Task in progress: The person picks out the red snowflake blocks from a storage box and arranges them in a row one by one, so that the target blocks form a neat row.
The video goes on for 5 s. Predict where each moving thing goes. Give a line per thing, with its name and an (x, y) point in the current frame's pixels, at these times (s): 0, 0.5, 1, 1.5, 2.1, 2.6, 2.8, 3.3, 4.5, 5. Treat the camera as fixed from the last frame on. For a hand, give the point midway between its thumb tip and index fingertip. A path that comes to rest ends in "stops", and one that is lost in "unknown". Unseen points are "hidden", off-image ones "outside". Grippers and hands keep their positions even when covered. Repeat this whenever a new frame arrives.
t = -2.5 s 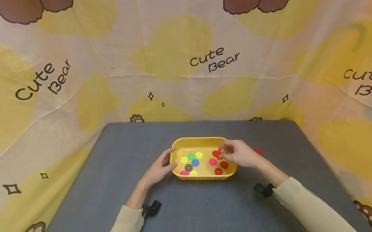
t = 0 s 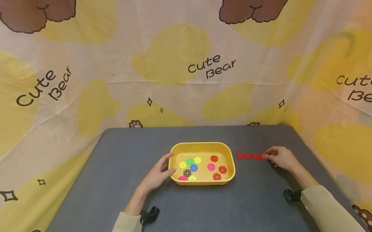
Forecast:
red snowflake block: (214, 159) (214, 159) (214, 159) (214, 159) (214, 159) (214, 159) (214, 159) (214, 159) (207, 159) (205, 159)
right hand: (262, 157) (264, 150) (249, 150) (233, 152) (222, 152) (213, 152) (211, 152) (206, 152) (204, 157) (201, 161)

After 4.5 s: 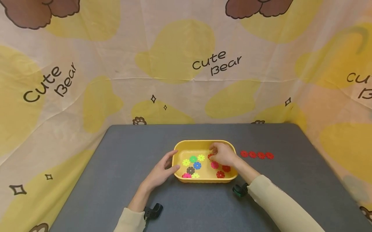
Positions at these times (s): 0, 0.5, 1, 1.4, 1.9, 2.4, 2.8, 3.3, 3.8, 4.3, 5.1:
red snowflake block: (211, 157) (208, 157) (207, 159) (206, 158) (206, 154) (208, 152) (215, 153) (238, 147) (256, 143) (273, 143) (278, 152)
right hand: (208, 155) (204, 159) (203, 160) (202, 160) (201, 157) (202, 154) (211, 155) (233, 149) (253, 144) (269, 146) (275, 150)

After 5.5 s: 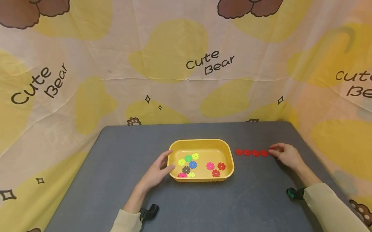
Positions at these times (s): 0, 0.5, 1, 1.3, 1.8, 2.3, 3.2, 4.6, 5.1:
red snowflake block: (216, 173) (216, 173) (216, 173) (216, 173) (216, 173) (216, 173) (216, 173) (216, 173) (207, 175)
right hand: (267, 150) (267, 150) (268, 144) (264, 144) (252, 144) (236, 147) (214, 155) (203, 169) (204, 173)

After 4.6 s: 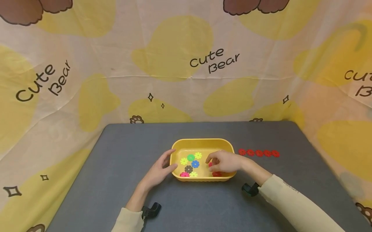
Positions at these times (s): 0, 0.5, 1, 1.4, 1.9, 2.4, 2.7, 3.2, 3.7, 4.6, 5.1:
red snowflake block: (216, 173) (210, 174) (208, 174) (205, 173) (205, 172) (203, 169) (203, 165) (210, 160) (227, 150) (265, 140) (280, 144)
right hand: (206, 168) (206, 172) (204, 173) (201, 173) (203, 173) (198, 171) (199, 168) (206, 162) (225, 153) (263, 141) (278, 144)

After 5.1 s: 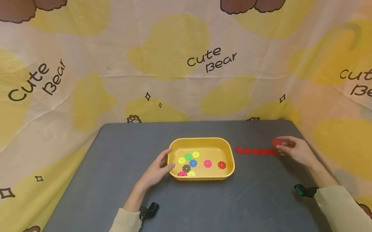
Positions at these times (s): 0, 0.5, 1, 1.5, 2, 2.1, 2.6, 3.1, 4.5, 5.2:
red snowflake block: (277, 142) (282, 150) (281, 151) stops
right hand: (275, 143) (280, 149) (279, 151) (280, 152) (275, 144) (272, 144) (253, 144) (234, 149) (210, 159) (204, 165)

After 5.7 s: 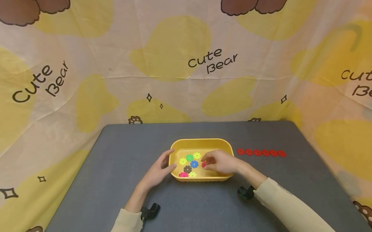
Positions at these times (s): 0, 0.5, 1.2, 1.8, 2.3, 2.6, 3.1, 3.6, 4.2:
red snowflake block: hidden hidden (207, 163) (204, 163) (202, 163) (201, 161) (204, 159) (210, 160) (234, 150)
right hand: (201, 166) (201, 162) (204, 163) (201, 165) (200, 164) (198, 164) (200, 162) (208, 163) (231, 152)

